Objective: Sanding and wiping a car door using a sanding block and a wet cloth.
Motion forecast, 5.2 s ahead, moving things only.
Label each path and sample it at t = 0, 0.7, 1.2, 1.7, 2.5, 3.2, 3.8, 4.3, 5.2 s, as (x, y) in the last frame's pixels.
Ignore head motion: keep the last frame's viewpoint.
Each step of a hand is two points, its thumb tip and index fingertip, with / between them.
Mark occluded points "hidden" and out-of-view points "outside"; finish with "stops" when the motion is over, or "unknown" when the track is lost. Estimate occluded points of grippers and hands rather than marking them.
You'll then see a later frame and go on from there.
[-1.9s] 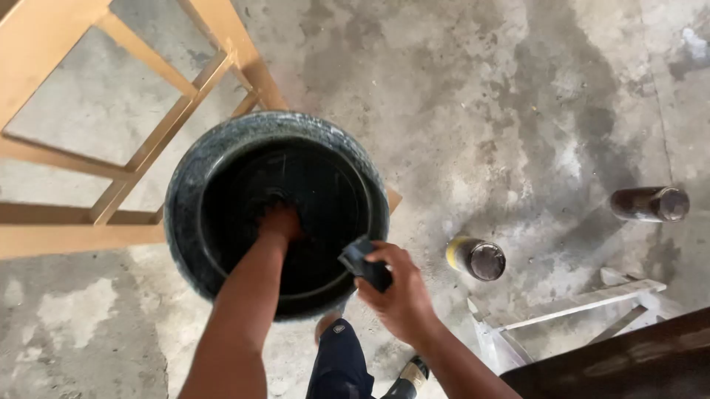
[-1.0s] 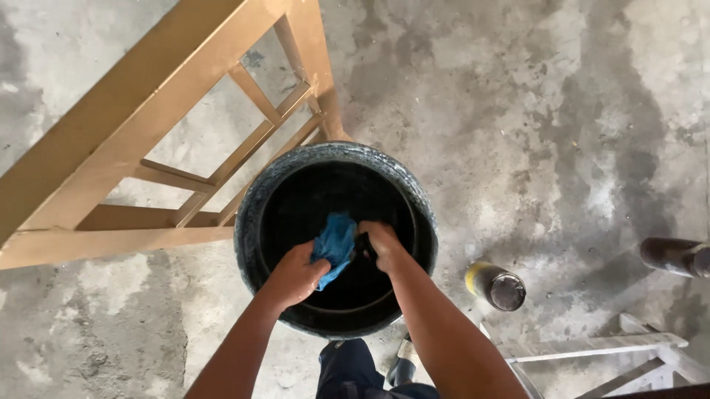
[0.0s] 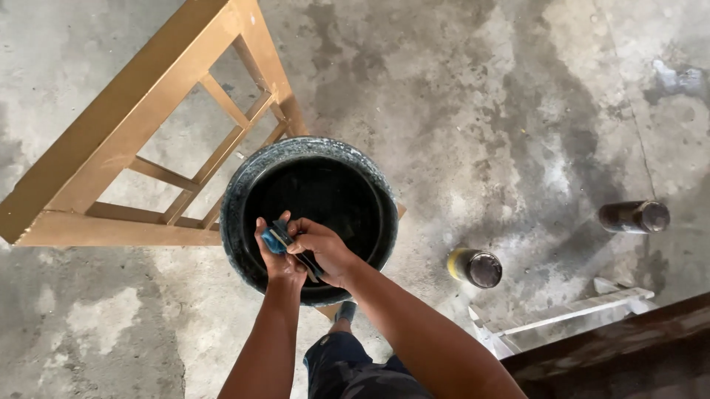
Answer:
blue cloth: (273, 239) (295, 239) (295, 221) (308, 250) (338, 245) outside outside outside (685, 394)
dark sanding block with sandpaper: (297, 248) (311, 246) (311, 236) (338, 236) (345, 263) outside outside outside outside
left hand: (258, 222)/(289, 219) (284, 215)/(293, 209) (305, 203)/(302, 211) (311, 225)/(305, 223) (349, 246)/(344, 234) outside outside outside outside
right hand: (295, 246)/(293, 235) (304, 230)/(304, 221) (316, 221)/(313, 221) (333, 238)/(339, 237) (348, 232)/(337, 235) outside outside outside outside

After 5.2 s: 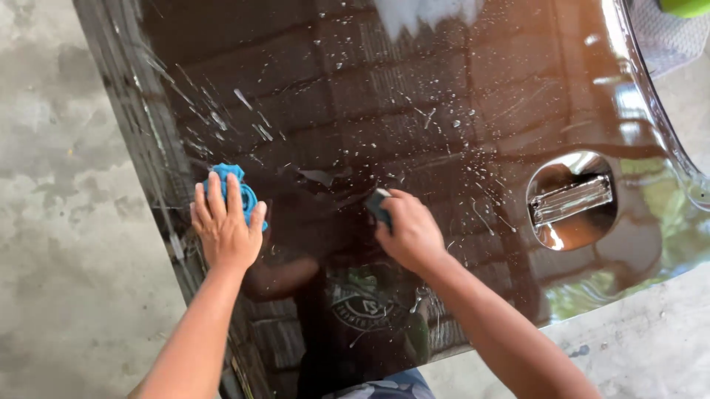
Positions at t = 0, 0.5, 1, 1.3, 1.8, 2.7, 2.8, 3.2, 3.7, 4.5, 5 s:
blue cloth: (235, 193) (274, 211) (274, 213) (305, 189) (300, 191) (289, 207) (289, 202) (288, 202) (301, 142) (252, 256) (260, 242)
dark sanding block with sandpaper: (380, 207) (355, 185) (356, 187) (352, 190) (352, 191) (387, 150) (432, 108) (407, 112) (373, 210) (396, 151) (399, 111)
left hand: (278, 213)/(250, 180) (304, 230)/(280, 199) (307, 230)/(282, 200) (341, 207)/(303, 176) (330, 212)/(297, 180) (310, 222)/(290, 191) (308, 222)/(289, 192) (306, 219)/(287, 190) (326, 156)/(300, 125) (278, 263)/(249, 240) (286, 261)/(265, 235)
right hand: (382, 224)/(389, 202) (353, 207)/(357, 186) (361, 208)/(355, 186) (359, 212)/(353, 189) (361, 214)/(353, 191) (400, 168)/(394, 157) (416, 137)/(413, 126) (406, 135)/(403, 119) (407, 210)/(395, 181) (414, 176)/(398, 148) (393, 153)/(388, 125)

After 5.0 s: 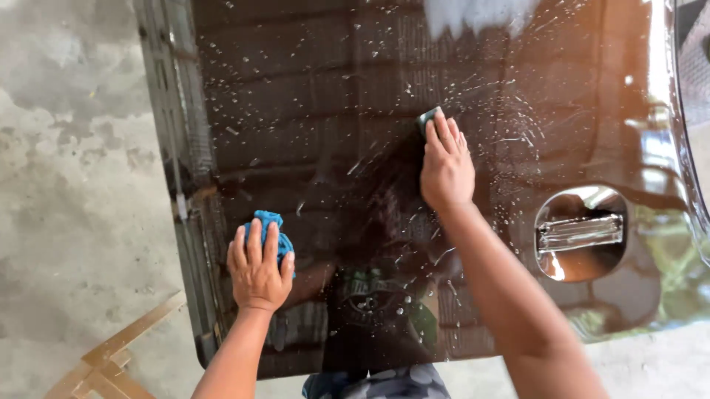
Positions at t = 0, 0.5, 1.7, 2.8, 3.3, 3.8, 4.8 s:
blue cloth: (268, 234) (260, 237) (265, 237) (323, 212) (480, 143) (288, 256) (302, 245)
dark sanding block with sandpaper: (430, 124) (330, 168) (491, 126) (403, 255) (526, 179) (398, 252) (379, 165)
left hand: (291, 256)/(275, 227) (281, 247)/(256, 222) (288, 252)/(263, 227) (342, 226)/(318, 198) (480, 183)/(485, 145) (313, 259)/(285, 243) (323, 259)/(302, 232)
right hand: (417, 167)/(416, 136) (341, 195)/(335, 168) (454, 159)/(453, 144) (429, 254)/(418, 231) (536, 200)/(527, 174) (426, 255)/(403, 239) (402, 186)/(393, 160)

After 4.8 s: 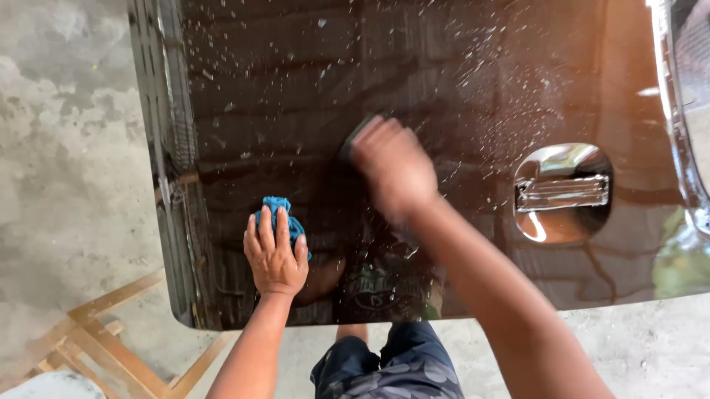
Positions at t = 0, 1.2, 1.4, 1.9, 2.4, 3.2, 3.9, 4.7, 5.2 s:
blue cloth: (282, 221) (284, 217) (284, 218) (285, 216) (284, 221) (282, 243) (348, 279) (346, 231) (339, 200)
dark sanding block with sandpaper: (359, 141) (404, 221) (410, 203) (463, 165) (461, 195) (413, 255) (448, 253) (458, 204) (507, 148)
left hand: (303, 235)/(282, 207) (305, 232)/(282, 205) (304, 232)/(282, 205) (305, 233)/(282, 205) (306, 231)/(283, 203) (308, 256)/(284, 232) (366, 286)/(348, 267) (362, 246)/(350, 215) (354, 219)/(341, 188)
right hand: (383, 164)/(375, 137) (391, 267)/(404, 221) (390, 248)/(402, 204) (415, 219)/(436, 175) (418, 246)/(442, 202) (410, 306)/(413, 262) (438, 304)/(443, 264) (423, 249)/(440, 211) (448, 194)/(473, 156)

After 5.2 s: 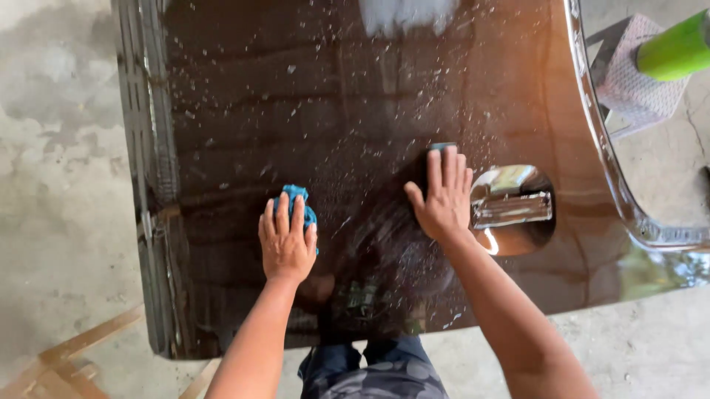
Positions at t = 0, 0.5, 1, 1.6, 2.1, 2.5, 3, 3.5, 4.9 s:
blue cloth: (296, 209) (287, 197) (287, 196) (285, 193) (291, 190) (280, 172) (280, 172) (278, 173) (348, 202)
dark sanding block with sandpaper: (443, 153) (404, 167) (384, 181) (357, 181) (340, 172) (388, 125) (375, 141) (344, 132) (379, 197)
left hand: (312, 227)/(298, 198) (309, 213)/(288, 185) (310, 211)/(288, 183) (308, 209)/(287, 180) (308, 208)/(292, 177) (303, 193)/(282, 161) (302, 192)/(282, 162) (300, 192)/(280, 161) (351, 219)/(347, 195)
right hand: (394, 198)/(415, 162) (407, 160)/(433, 125) (392, 175)/(398, 159) (359, 202)/(358, 181) (360, 188)/(349, 173) (384, 152)/(381, 137) (382, 171)/(374, 154) (356, 159)/(344, 142) (402, 209)/(387, 194)

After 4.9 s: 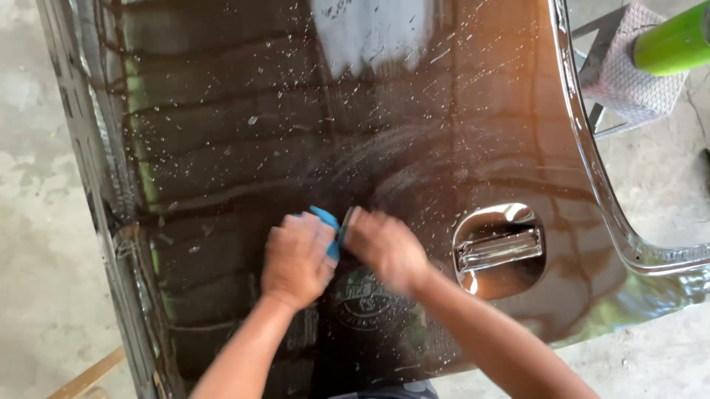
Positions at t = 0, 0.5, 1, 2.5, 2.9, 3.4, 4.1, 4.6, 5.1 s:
blue cloth: (322, 232) (399, 179) (184, 242) (192, 234) (290, 143) (282, 145) (251, 250) (263, 249) (265, 244)
dark sanding block with sandpaper: (352, 227) (439, 206) (266, 244) (403, 159) (420, 190) (386, 219) (335, 239) (345, 238) (354, 238)
left hand: (325, 250)/(320, 223) (397, 212)/(403, 178) (212, 251)/(179, 231) (219, 245)/(190, 223) (312, 171)/(293, 140) (308, 170)/(290, 137) (280, 265)/(260, 241) (286, 264)/(261, 240) (288, 259)/(264, 235)
right hand: (377, 238)/(360, 224) (437, 227)/(431, 205) (287, 235)/(279, 213) (369, 188)/(366, 175) (416, 218)/(410, 196) (405, 236)/(392, 216) (360, 260)/(341, 246) (367, 260)/(351, 241) (360, 268)/(351, 253)

